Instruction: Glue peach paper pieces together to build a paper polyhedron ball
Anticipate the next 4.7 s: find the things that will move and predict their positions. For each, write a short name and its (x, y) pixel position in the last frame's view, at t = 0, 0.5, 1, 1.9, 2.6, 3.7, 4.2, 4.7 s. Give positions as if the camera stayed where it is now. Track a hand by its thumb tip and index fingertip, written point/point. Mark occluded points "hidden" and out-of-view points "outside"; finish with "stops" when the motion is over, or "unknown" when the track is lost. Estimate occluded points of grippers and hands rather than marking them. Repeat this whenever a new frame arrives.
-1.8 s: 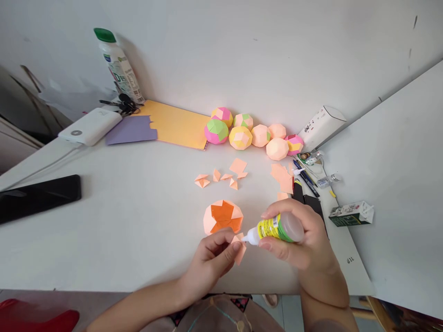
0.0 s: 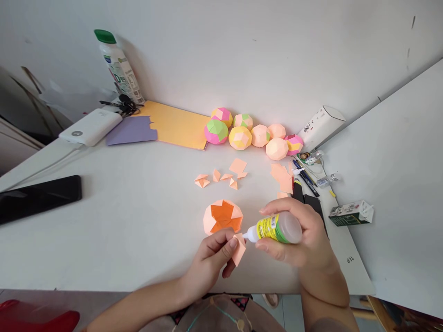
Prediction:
glue bottle with yellow-green label: (273, 229) (275, 223) (277, 222) (276, 220) (272, 223) (272, 219) (271, 219) (268, 213)
left hand: (238, 237)/(233, 260) (238, 240)/(234, 264) (238, 241)/(235, 264) (239, 242)/(236, 264) (240, 243)/(237, 265) (240, 239)/(235, 262) (240, 239)/(236, 262) (242, 246)/(245, 268)
right hand: (255, 239)/(262, 217) (261, 237)/(273, 218) (262, 231)/(271, 213) (262, 230)/(269, 206) (257, 232)/(263, 210) (259, 226)/(266, 206) (258, 226)/(264, 207) (258, 205)/(260, 196)

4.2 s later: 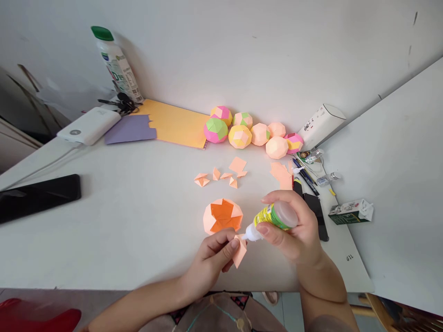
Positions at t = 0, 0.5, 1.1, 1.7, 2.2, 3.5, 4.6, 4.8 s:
glue bottle with yellow-green label: (270, 219) (267, 212) (276, 204) (268, 213) (270, 212) (275, 249) (273, 258) (274, 259)
small folded peach paper piece: (239, 251) (242, 254) (240, 253) (241, 256) (241, 256) (226, 246) stops
left hand: (239, 238)/(235, 261) (242, 245)/(245, 267) (240, 245)/(242, 268) (240, 245)/(240, 266) (240, 245)/(238, 268) (223, 233)/(219, 259) stops
right hand: (257, 225)/(263, 206) (258, 204)/(259, 195) (267, 195)/(270, 188) (257, 213)/(261, 198) (259, 212)/(264, 198) (281, 259)/(268, 249) (278, 268)/(267, 273) (280, 265)/(269, 277)

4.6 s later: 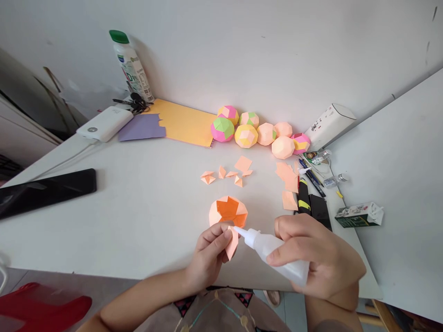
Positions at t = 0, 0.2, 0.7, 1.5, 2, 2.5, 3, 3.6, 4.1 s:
glue bottle with yellow-green label: (278, 255) (279, 256) (279, 257) (292, 252) (285, 256) (290, 245) (264, 210) (254, 211) (260, 213)
small folded peach paper piece: (232, 243) (232, 243) (232, 242) (235, 247) (236, 247) (236, 248) (200, 231) (215, 244) (220, 247)
unfinished peach paper polyhedron ball: (228, 213) (228, 213) (228, 213) (228, 213) (228, 213) (228, 213) (228, 213) (233, 218) (240, 221)
left hand: (232, 229)/(225, 254) (232, 229)/(225, 254) (232, 230)/(226, 255) (236, 234)/(229, 262) (238, 234)/(230, 262) (238, 234)/(230, 262) (196, 222)/(199, 244) (216, 235)/(216, 256) (219, 241)/(222, 258)
right hand: (283, 265)/(272, 268) (285, 263)/(274, 272) (290, 260)/(276, 277) (299, 263)/(284, 257) (291, 264)/(275, 264) (281, 265)/(279, 235) (258, 218)/(263, 200) (242, 220)/(253, 206) (246, 218)/(259, 210)

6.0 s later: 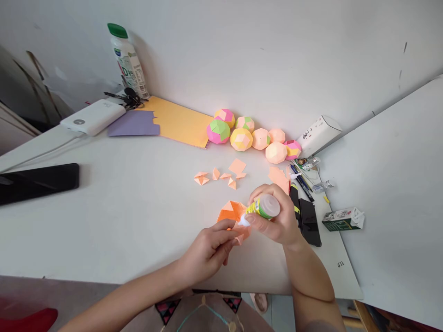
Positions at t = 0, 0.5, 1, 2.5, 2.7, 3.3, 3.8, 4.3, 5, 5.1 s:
glue bottle with yellow-green label: (260, 209) (256, 206) (256, 201) (256, 197) (255, 199) (254, 199) (257, 198) (258, 197) (255, 202) (254, 204)
left hand: (234, 239)/(243, 248) (232, 236)/(245, 243) (230, 236)/(248, 225) (231, 236)/(249, 224) (230, 237)/(248, 224) (231, 236)/(248, 223) (231, 236)/(249, 224) stops
right hand: (245, 217)/(257, 207) (238, 217)/(253, 205) (241, 209)/(255, 202) (244, 199)/(258, 198) (243, 200)/(257, 200) (244, 199)/(257, 199) (244, 199)/(257, 198) (245, 196)/(257, 197) (239, 211)/(254, 202) (238, 214)/(253, 204)

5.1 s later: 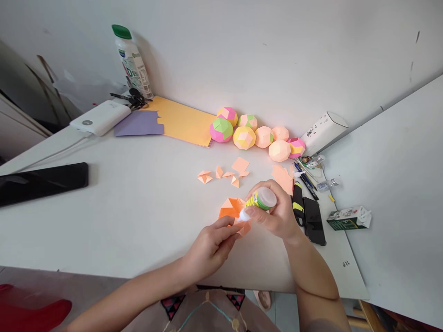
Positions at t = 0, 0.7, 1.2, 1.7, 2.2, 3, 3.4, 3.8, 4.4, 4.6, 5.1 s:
glue bottle with yellow-green label: (258, 202) (258, 207) (256, 208) (258, 206) (258, 206) (257, 207) (257, 207) (256, 206) (265, 194) (272, 177) (267, 183)
left hand: (235, 234)/(251, 225) (235, 235)/(250, 229) (235, 235)/(249, 232) (234, 236)/(249, 228) (234, 235)/(249, 232) (234, 234)/(250, 230) (234, 235)/(249, 232) (235, 235)/(250, 231) (236, 235)/(248, 238) (237, 235)/(248, 238) (239, 236)/(238, 251)
right hand: (241, 212)/(256, 202) (240, 220)/(255, 206) (238, 220)/(254, 208) (240, 218)/(256, 207) (239, 220)/(256, 207) (238, 221)/(257, 209) (238, 221)/(257, 210) (238, 221)/(256, 207) (257, 193)/(264, 189) (267, 174)/(274, 171) (262, 187)/(271, 192)

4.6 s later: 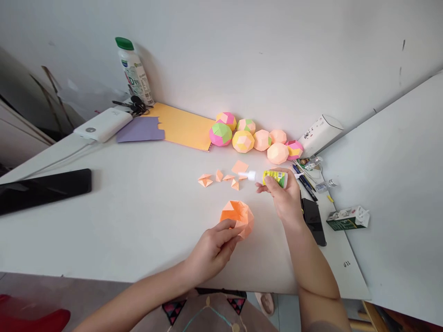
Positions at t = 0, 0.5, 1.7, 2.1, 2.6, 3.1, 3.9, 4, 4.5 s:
small folded peach paper piece: hidden hidden (226, 220) (240, 181) (237, 184) (229, 203) (229, 194) stops
unfinished peach paper polyhedron ball: (237, 219) (238, 222) (235, 208) (249, 178) (237, 173) (226, 209) (210, 188) stops
left hand: (238, 236)/(249, 239) (240, 237)/(240, 252) (230, 219)/(227, 236) (242, 180)/(236, 200) (239, 180)/(239, 198) (225, 199)/(215, 216) (204, 181)/(228, 182) stops
right hand: (266, 176)/(272, 173) (261, 188)/(270, 193) (269, 178)/(267, 181) (242, 199)/(249, 197) (243, 187)/(244, 192) (235, 216)/(240, 219) (231, 193)/(236, 198) (232, 191)/(237, 195) (232, 188)/(237, 196)

